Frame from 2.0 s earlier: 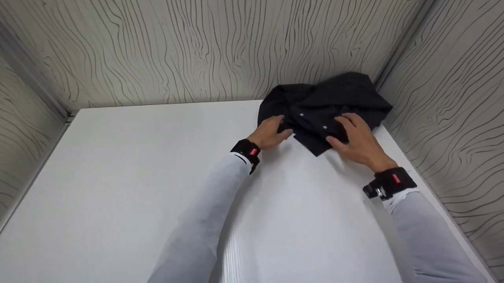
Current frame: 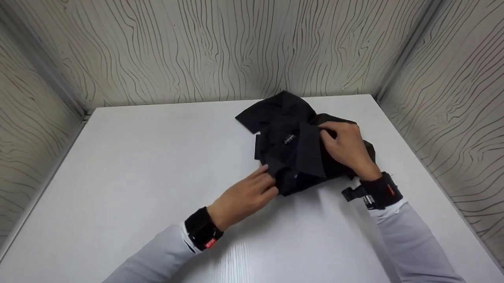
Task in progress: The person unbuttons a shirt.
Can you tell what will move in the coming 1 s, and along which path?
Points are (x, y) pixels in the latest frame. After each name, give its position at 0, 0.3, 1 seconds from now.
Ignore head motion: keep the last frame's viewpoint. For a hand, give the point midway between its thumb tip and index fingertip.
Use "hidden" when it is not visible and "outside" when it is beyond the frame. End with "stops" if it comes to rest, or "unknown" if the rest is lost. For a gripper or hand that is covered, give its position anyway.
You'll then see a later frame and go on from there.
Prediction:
left hand: (276, 195) (275, 209) (286, 162)
right hand: (326, 135) (330, 128) (329, 124)

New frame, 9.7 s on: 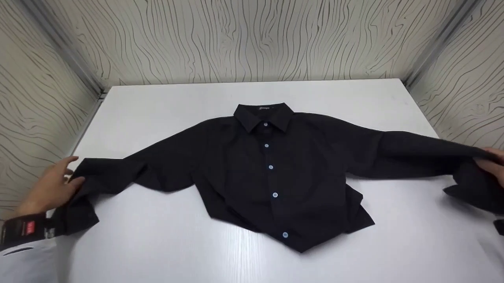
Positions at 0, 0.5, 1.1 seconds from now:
left hand: (93, 172) (213, 168) unknown

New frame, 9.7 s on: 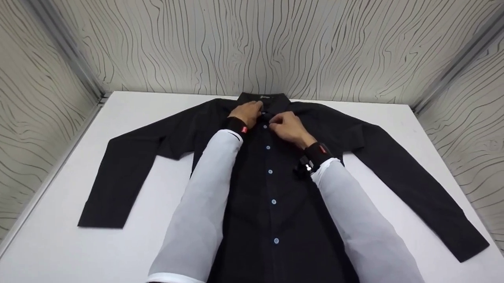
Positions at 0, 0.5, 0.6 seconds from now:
left hand: (266, 120) (274, 108) (276, 105)
right hand: (276, 131) (279, 119) (281, 112)

